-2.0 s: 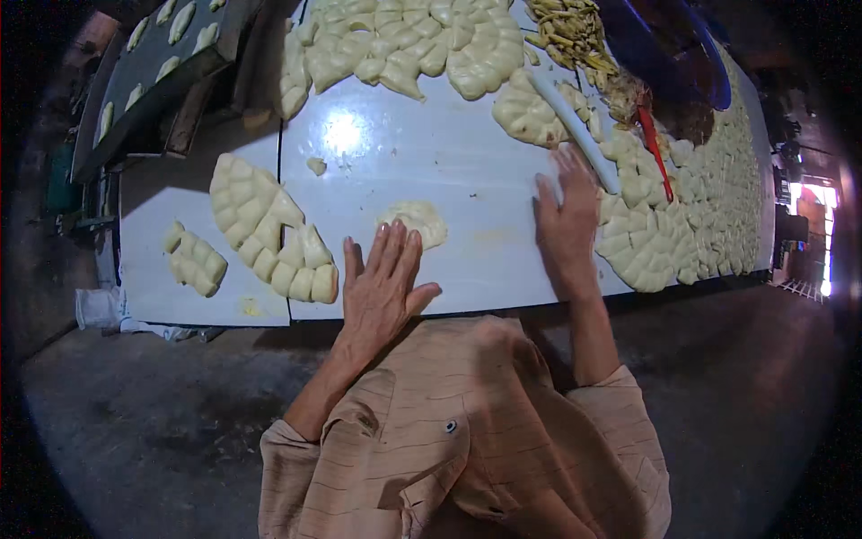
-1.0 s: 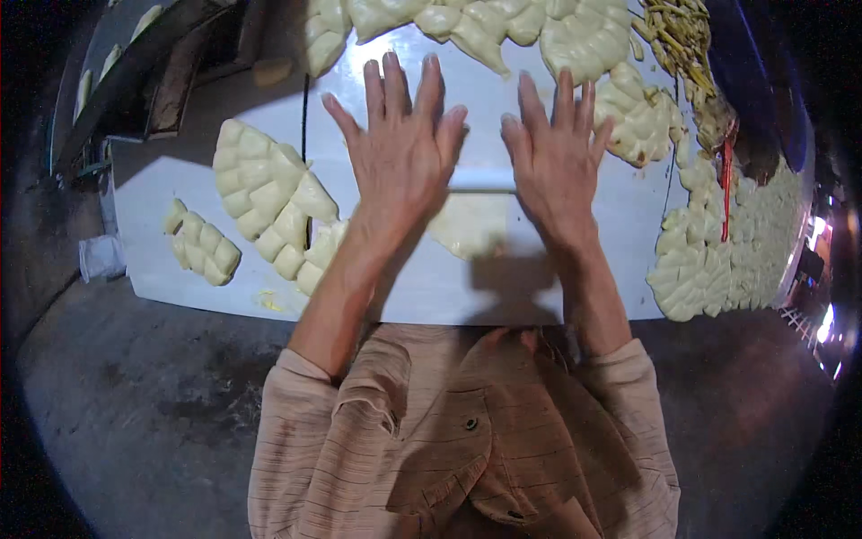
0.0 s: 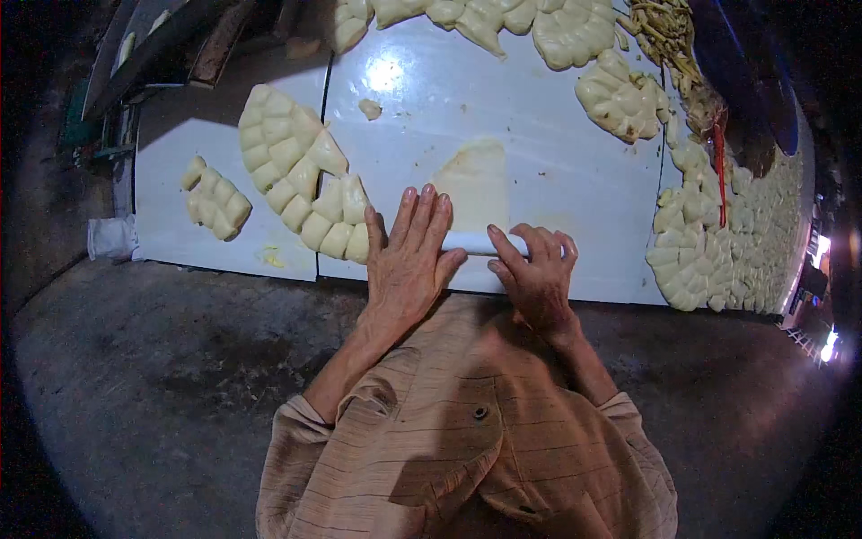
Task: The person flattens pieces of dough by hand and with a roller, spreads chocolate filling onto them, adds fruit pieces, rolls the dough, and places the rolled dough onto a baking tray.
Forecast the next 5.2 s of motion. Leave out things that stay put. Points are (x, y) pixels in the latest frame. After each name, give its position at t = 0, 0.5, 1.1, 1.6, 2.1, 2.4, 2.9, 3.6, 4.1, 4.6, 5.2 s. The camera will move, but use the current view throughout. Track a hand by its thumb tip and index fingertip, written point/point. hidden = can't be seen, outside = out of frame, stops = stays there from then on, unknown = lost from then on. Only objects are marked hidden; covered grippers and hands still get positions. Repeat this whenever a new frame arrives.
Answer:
white rolling pin: (471, 243) (472, 180) (458, 121) (572, 106) (572, 106) (572, 106) (572, 106) (572, 106) (572, 106) (580, 113) (558, 227)
pale dough piece: (302, 47) (302, 47) (302, 47) (302, 47) (302, 47) (309, 47) (488, 155) (599, 207) (589, 213) (576, 221) (587, 218)
left hand: (459, 256)/(442, 199) (449, 146)/(429, 100) (444, 30)/outside (482, 166)/(467, 109) (446, 144)/(423, 91) (308, 57)/(309, 53) (475, 155)/(479, 154) (573, 244)/(581, 206) (560, 257)/(567, 214) (563, 279)/(564, 222) (543, 247)/(532, 197)
right hand: (491, 265)/(492, 226) (498, 159)/(515, 114) (485, 134)/(481, 88) (465, 171)/(481, 110) (481, 139)/(491, 103) (430, 104)/(435, 86) (491, 160)/(493, 131) (590, 209)/(599, 180) (567, 246)/(585, 183) (594, 222)/(615, 174) (595, 241)/(592, 207)

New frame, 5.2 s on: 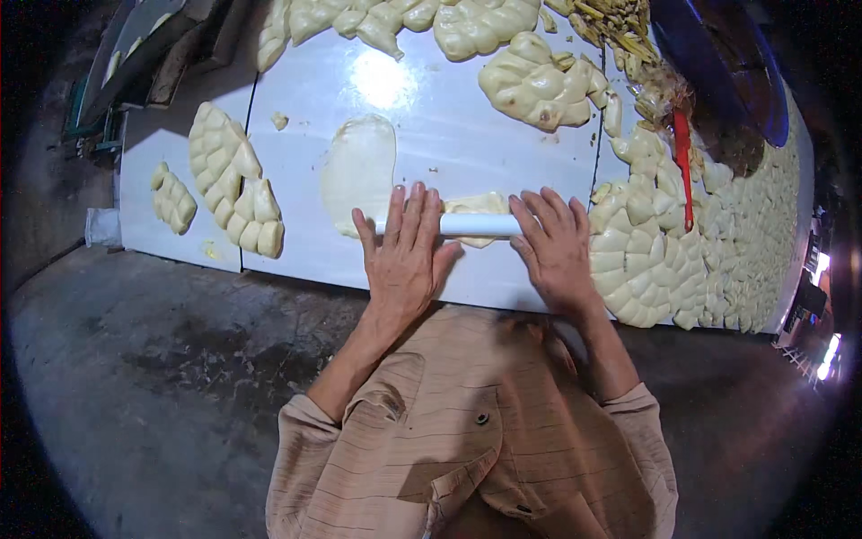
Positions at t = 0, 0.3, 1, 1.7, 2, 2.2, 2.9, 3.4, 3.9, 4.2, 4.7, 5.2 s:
white rolling pin: (469, 225) (481, 179) (475, 206) (471, 234) (474, 188) (473, 153) (542, 160) stops
red plastic scoop: (683, 159) (683, 159) (683, 159) (683, 159) (683, 159) (683, 159) (683, 159) (683, 159) (678, 145) (686, 141) (741, 85) (691, 59)
left hand: (455, 246)/(434, 193) (459, 138)/(436, 92) (475, 179)/(466, 120) (459, 238)/(436, 184) (447, 146)/(435, 101) (456, 80)/(438, 37) (488, 195)/(488, 137) (458, 258)/(448, 205) (404, 223)/(377, 175) (389, 157)/(353, 106) (372, 170)/(327, 129) (332, 235)/(289, 211)
right hand: (516, 241)/(511, 204) (519, 142)/(534, 100) (495, 211)/(505, 162) (490, 245)/(494, 200) (497, 167)/(515, 125) (497, 128)/(519, 83) (490, 190)/(508, 141) (474, 260)/(501, 204) (675, 179)/(685, 162) (688, 159)/(695, 154) (757, 100)/(757, 95) (703, 63)/(700, 58)

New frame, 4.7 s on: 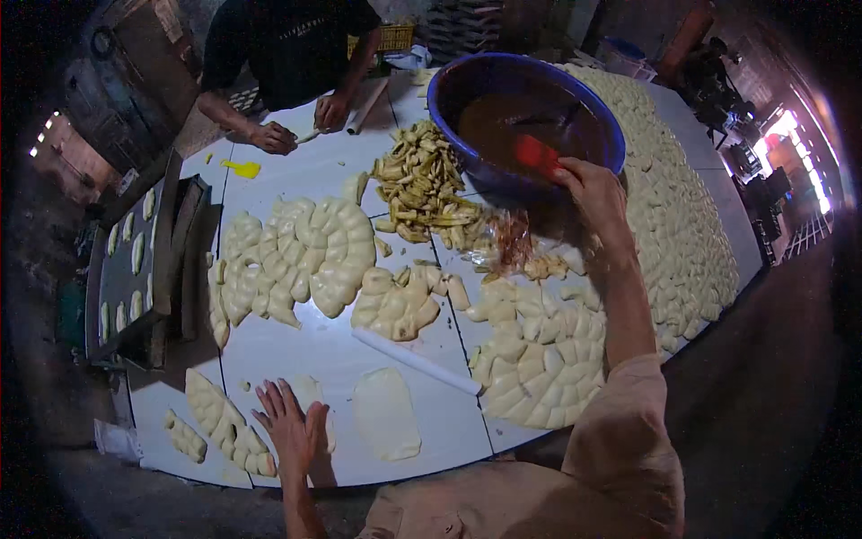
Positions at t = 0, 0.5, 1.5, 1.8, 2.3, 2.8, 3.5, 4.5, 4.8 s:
red plastic scoop: (545, 160) (511, 168) (505, 195) (432, 376) (420, 413) (427, 435) (466, 361) (524, 167) (535, 164)
left hand: (317, 404)/(277, 381) (309, 453)/(273, 442) (310, 448)/(275, 439) (320, 446)/(281, 437) (336, 446)/(296, 434) (434, 461)/(420, 420) (416, 464)/(399, 432) (410, 462)/(393, 442) (414, 461)/(401, 443)
right hand: (559, 164)/(561, 155) (518, 165)/(516, 161) (511, 193)/(505, 192) (451, 370)/(447, 357) (441, 425)/(441, 410) (443, 444)/(447, 429) (480, 371)/(478, 361) (533, 166)/(527, 167) (546, 162)/(540, 165)

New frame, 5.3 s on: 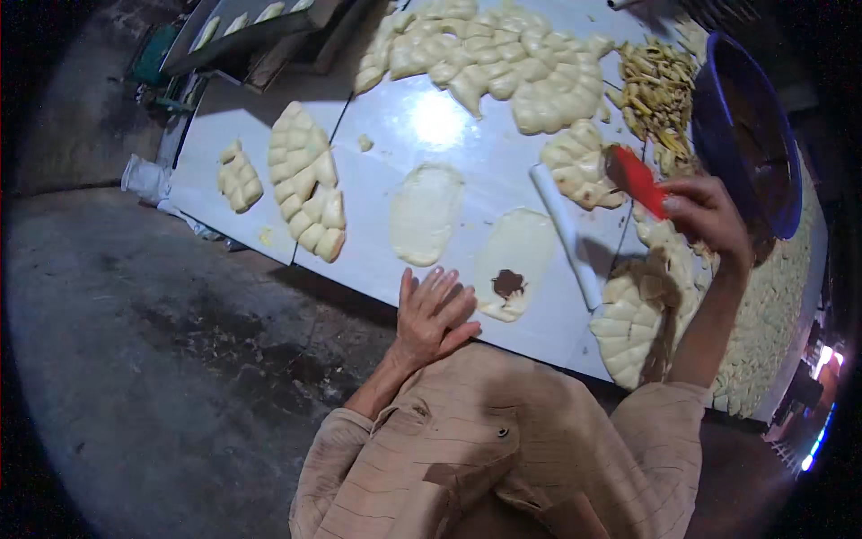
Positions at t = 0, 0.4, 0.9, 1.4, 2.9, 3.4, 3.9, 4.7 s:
red plastic scoop: (642, 186) (437, 238) (438, 237) (470, 246) (693, 226) stops
black long-handled ladle: (761, 138) (761, 138) (761, 138) (761, 138) (761, 138) (761, 138) (759, 144) (788, 183)
left hand: (476, 327)/(471, 290) (455, 288)/(428, 227) (439, 288)/(423, 236) (428, 283)/(422, 249) (397, 278)/(381, 247) (411, 276)/(368, 249) (635, 127)/(639, 97) (687, 54)/(673, 69)
right hand: (666, 203)/(654, 192) (467, 250)/(472, 237) (472, 254)/(478, 244) (497, 260)/(500, 254) (730, 228)/(731, 225) (766, 150)/(764, 126) (782, 166)/(782, 166) unknown

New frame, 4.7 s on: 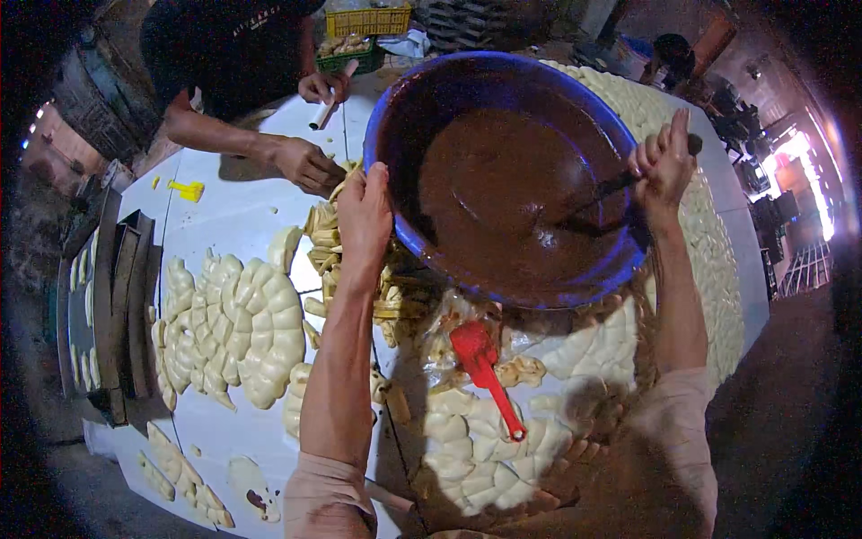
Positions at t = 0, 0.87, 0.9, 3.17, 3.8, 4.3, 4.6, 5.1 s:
black long-handled ladle: (613, 185) (583, 131) (551, 130) (481, 164) (626, 218) (598, 200) (492, 198) (490, 128)
left hand: (375, 159)/(379, 187) (395, 157)/(401, 182) (393, 159)/(400, 184) (378, 167)/(383, 194) (369, 164)/(373, 187) (385, 161)/(386, 190) (365, 169)/(372, 194) (372, 163)/(376, 191)
right hand: (682, 109)/(665, 144) (613, 58)/(594, 67) (584, 44)/(566, 55) (562, 78)/(559, 105) (696, 156)/(672, 178) (656, 105)/(642, 149) (520, 103)/(521, 167) (496, 54)/(488, 62)

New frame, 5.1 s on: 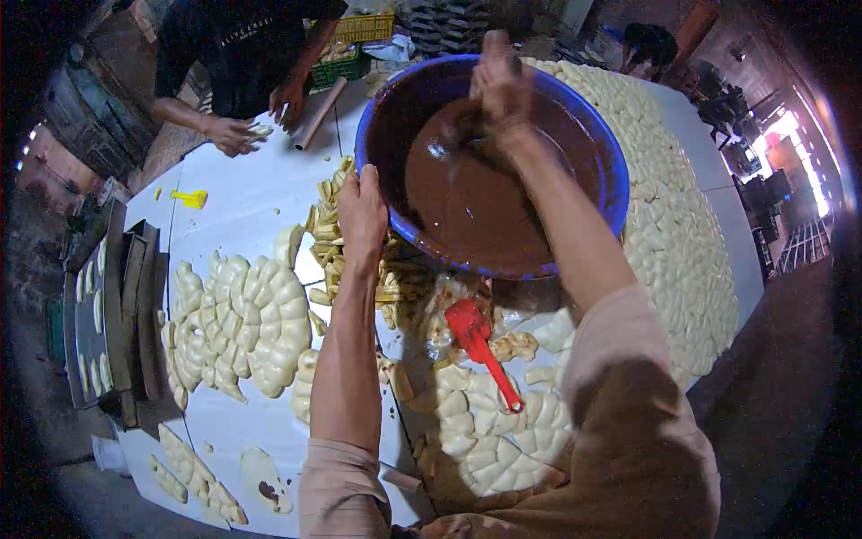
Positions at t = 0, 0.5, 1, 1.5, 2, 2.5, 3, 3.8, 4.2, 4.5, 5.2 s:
black long-handled ladle: (471, 121) (548, 200) (618, 244) stops
yellow banana slice: hidden hidden hidden (378, 298) (354, 379) (351, 494) (353, 497) hidden hidden hidden hidden
left hand: (366, 160)/(370, 185) (370, 158)/(369, 183) (262, 360)/(265, 359) (275, 498)/(271, 493) (287, 507)/(277, 502) (342, 521)/(334, 512) (351, 515)/(347, 510) (340, 500)/(337, 492) (335, 493)/(334, 485) (341, 496)/(336, 485) (328, 493)/(325, 482)
right hand: (475, 53)/(468, 61) (607, 113)/(585, 155) (664, 273)/(674, 249) (369, 307)/(375, 285) (347, 386)/(359, 365) (363, 504)/(359, 491) (376, 516)/(372, 504) (366, 500)/(360, 489) (359, 498)/(360, 488) (358, 501)/(357, 486) (357, 491)/(353, 476)

